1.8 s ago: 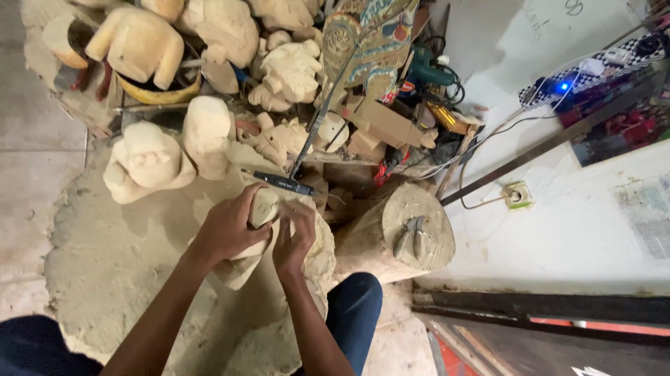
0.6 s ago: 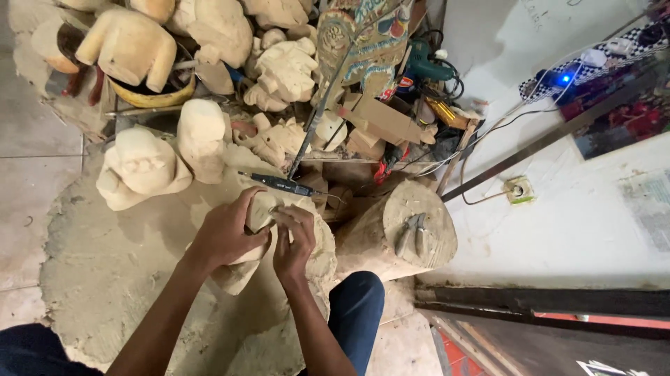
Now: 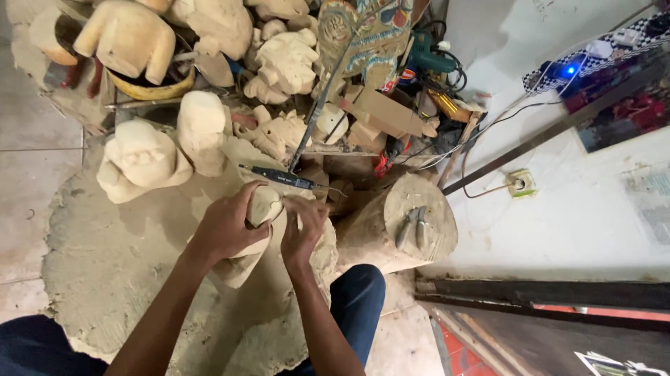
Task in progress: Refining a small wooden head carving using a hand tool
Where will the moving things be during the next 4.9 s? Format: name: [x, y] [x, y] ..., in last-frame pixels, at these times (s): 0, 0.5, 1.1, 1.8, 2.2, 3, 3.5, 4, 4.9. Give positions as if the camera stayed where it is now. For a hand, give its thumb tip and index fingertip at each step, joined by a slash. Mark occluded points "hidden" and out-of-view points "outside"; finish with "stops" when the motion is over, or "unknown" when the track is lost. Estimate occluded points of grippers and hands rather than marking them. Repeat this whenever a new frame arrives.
small pale wooden figure carving: [250, 235] [249, 234] [247, 234] [246, 234] [246, 238] [244, 241] [247, 219] stops
small folded piece of sandpaper: [285, 203] [279, 204] [278, 205] [272, 215] [277, 205] [309, 208] [268, 210] [266, 214] [273, 216]
left hand: [273, 229]/[264, 185] [270, 227]/[263, 186] [277, 227]/[261, 185] [270, 234]/[260, 185] [269, 237]/[264, 189] [261, 240]/[262, 194] [270, 231]/[251, 190] [261, 245]/[248, 195] [262, 245]/[251, 196]
right hand: [287, 201]/[281, 200] [285, 205]/[278, 204] [283, 208]/[276, 207] [276, 210]/[269, 208] [282, 208]/[274, 206] [313, 205]/[305, 204] [274, 211]/[270, 212] [271, 212]/[266, 212] [277, 217]/[273, 215]

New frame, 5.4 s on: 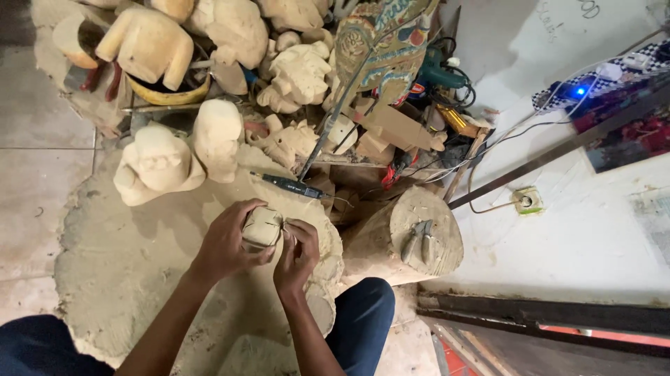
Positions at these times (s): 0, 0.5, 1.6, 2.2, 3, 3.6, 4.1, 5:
small folded piece of sandpaper: [285, 227] [281, 225] [286, 225] [278, 230] [284, 219] [284, 223] [284, 215] [277, 213]
left hand: [273, 252]/[262, 206] [275, 252]/[262, 202] [270, 250]/[261, 201] [274, 244]/[259, 196] [280, 238]/[255, 194] stops
right hand: [289, 230]/[285, 227] [284, 226]/[280, 225] [291, 224]/[287, 222] [281, 231]/[274, 231] [285, 218]/[283, 215] [277, 214]/[269, 214] [285, 217]/[278, 214] [282, 213]/[272, 212]

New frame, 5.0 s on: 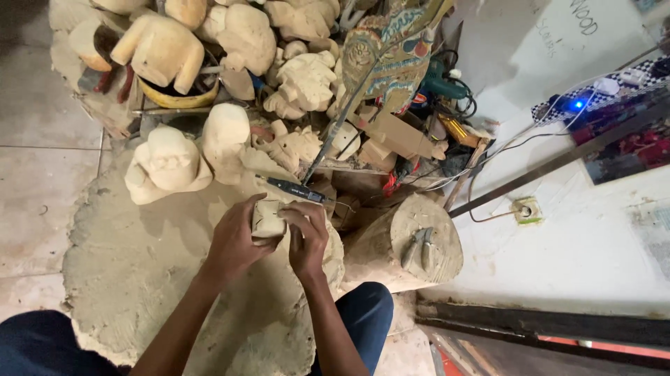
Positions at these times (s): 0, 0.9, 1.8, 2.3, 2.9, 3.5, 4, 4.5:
left hand: [280, 240]/[262, 194] [277, 243]/[261, 198] [284, 234]/[251, 210] [277, 240]/[253, 203] [283, 246]/[277, 201] [283, 247]/[272, 199] [279, 248]/[277, 201] [276, 248]/[269, 198]
right hand: [288, 214]/[278, 213] [278, 216]/[269, 217] [278, 209]/[266, 204] [294, 195]/[284, 191] [275, 220]/[267, 217] [280, 215]/[268, 212] [291, 222]/[283, 224] [296, 222]/[289, 223]

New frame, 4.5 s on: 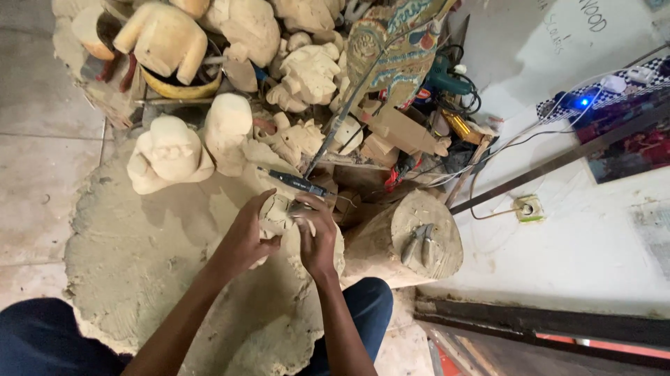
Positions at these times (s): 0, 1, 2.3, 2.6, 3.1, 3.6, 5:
small pale wooden figure carving: [270, 221] [263, 220] [249, 226] [243, 220] [249, 215] [245, 214] [246, 220]
small folded piece of sandpaper: [294, 210] [305, 204] [284, 214] [281, 210] [283, 219] stops
left hand: [279, 239]/[273, 189] [276, 236]/[281, 178] [270, 230]/[273, 194] [268, 210]/[262, 203] [274, 206]/[267, 198] [276, 204]/[260, 196] [276, 210]/[265, 203]
right hand: [300, 213]/[293, 214] [310, 206]/[302, 202] [284, 223]/[281, 216] [286, 217]/[284, 210] [283, 226]/[280, 223] [277, 226]/[274, 223] [279, 219]/[277, 213]

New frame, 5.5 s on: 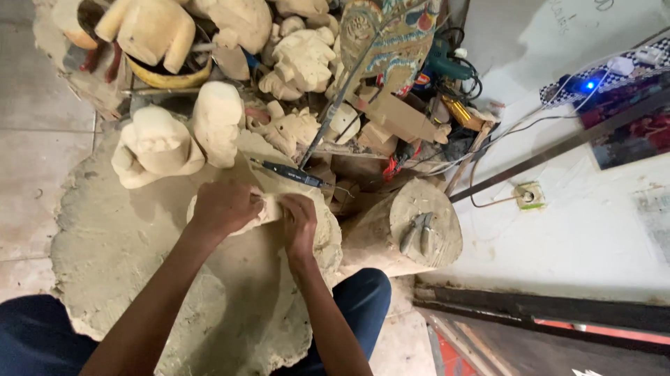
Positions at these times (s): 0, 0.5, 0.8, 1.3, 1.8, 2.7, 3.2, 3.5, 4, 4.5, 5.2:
left hand: [261, 200]/[241, 207] [260, 199]/[247, 200] [263, 201]/[247, 197] [265, 199]/[246, 201] [266, 202]/[245, 201] [265, 197]/[255, 195] [258, 196]/[246, 196] [251, 196]/[242, 202] [245, 195]/[242, 201] stops
right hand: [280, 204]/[278, 202] [275, 209]/[273, 205] [274, 216]/[272, 215] [281, 214]/[276, 213] [286, 215]/[279, 212] [278, 209]/[276, 206] [275, 216]/[270, 210] [279, 219]/[274, 214] [281, 218]/[276, 210] [281, 201]/[278, 195] [274, 206]/[271, 201]

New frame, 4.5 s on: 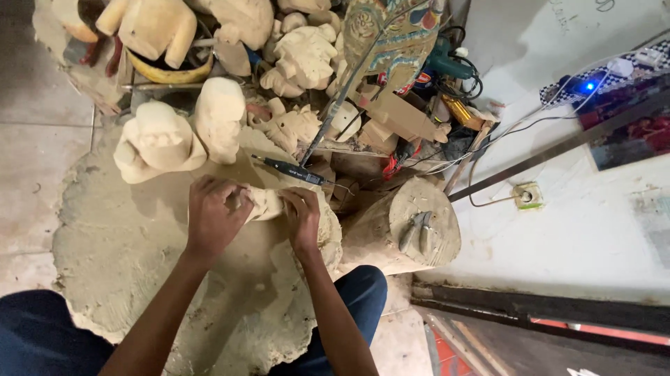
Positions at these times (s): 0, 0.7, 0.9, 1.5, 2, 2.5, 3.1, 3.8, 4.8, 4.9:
small folded piece of sandpaper: [285, 197] [273, 204] [278, 204] [286, 196] [283, 208] [275, 205] [286, 209] [282, 204] [299, 203] [301, 202]
left hand: [244, 191]/[243, 194] [246, 192]/[246, 197] [244, 190]/[244, 198] [240, 188]/[242, 197] [240, 187]/[242, 195] [244, 189]/[244, 195] [244, 188]/[242, 194] [243, 189]/[244, 190] [245, 221]/[235, 169] [244, 231]/[231, 166]
right hand: [284, 197]/[280, 192] [277, 202]/[273, 197] [276, 212]/[272, 207] [286, 195]/[283, 192] [282, 212]/[277, 209] [278, 208]/[273, 204] [286, 209]/[283, 206] [278, 202]/[274, 194] [300, 204]/[297, 200] [303, 206]/[299, 200]

